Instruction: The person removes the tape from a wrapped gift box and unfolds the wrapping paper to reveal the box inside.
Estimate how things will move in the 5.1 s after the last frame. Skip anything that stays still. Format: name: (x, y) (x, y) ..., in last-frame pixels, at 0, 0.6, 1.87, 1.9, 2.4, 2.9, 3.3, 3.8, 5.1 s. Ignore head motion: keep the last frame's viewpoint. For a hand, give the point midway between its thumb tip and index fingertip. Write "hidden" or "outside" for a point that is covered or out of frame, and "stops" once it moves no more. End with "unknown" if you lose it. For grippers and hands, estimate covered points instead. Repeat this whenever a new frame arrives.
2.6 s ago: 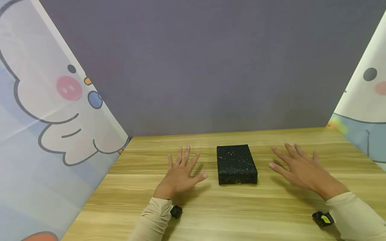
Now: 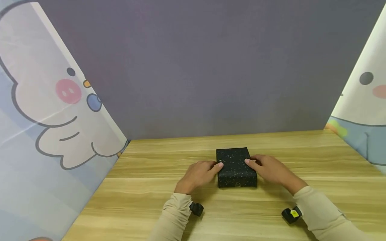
gift box wrapped in black speckled paper: (236, 167) (235, 169) (237, 162) (236, 161) (234, 155) (231, 154) (230, 162) (235, 160) (235, 165)
left hand: (221, 167) (221, 169) (222, 162) (222, 161) (216, 150) (212, 147) (215, 158) (222, 161) (227, 179)
right hand: (251, 161) (252, 164) (255, 158) (254, 158) (254, 153) (253, 153) (253, 160) (255, 156) (241, 173)

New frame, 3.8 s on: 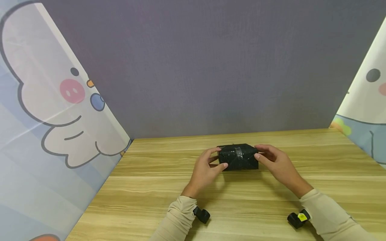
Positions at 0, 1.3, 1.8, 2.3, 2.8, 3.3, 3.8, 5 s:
left hand: (226, 158) (230, 175) (231, 176) (230, 175) (234, 172) stops
right hand: (258, 153) (245, 169) (245, 168) (246, 168) (247, 169) (247, 175) (250, 174) (245, 174)

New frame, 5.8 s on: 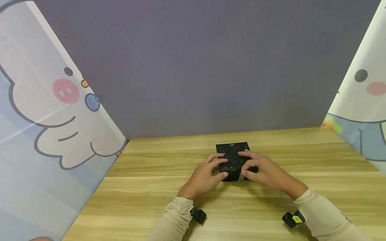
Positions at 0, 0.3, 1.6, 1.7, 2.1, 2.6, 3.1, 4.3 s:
gift box wrapped in black speckled paper: (235, 161) (235, 162) (240, 165) stops
left hand: (229, 170) (229, 170) (234, 175) (231, 172) (226, 168) (227, 165) stops
right hand: (244, 178) (246, 179) (254, 158) (254, 158) (256, 157) (253, 158) (251, 162) (251, 163)

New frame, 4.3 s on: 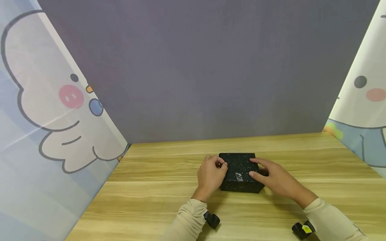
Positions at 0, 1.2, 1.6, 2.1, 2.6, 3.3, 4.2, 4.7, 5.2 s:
left hand: (226, 167) (219, 166) (218, 166) (216, 166) (214, 165) (205, 165) (197, 178) (201, 173) (211, 164)

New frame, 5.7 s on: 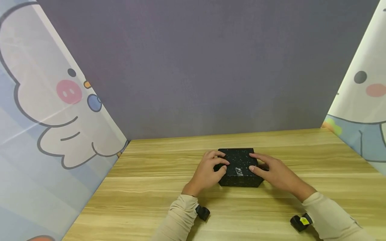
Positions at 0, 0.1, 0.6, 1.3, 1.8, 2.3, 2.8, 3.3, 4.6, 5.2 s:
left hand: (229, 168) (231, 169) (239, 172) (240, 173) (239, 172) (241, 172) (241, 173) (242, 175) (244, 186) (245, 190)

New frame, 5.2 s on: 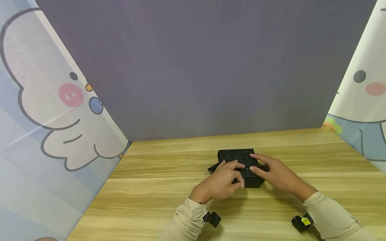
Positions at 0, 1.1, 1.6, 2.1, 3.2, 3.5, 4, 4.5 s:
left hand: (245, 190) (229, 165) (225, 164) (227, 169) (223, 175) (221, 171) (228, 169) (228, 170)
right hand: (253, 163) (262, 159) (265, 156) (263, 153) (255, 162) (257, 163) stops

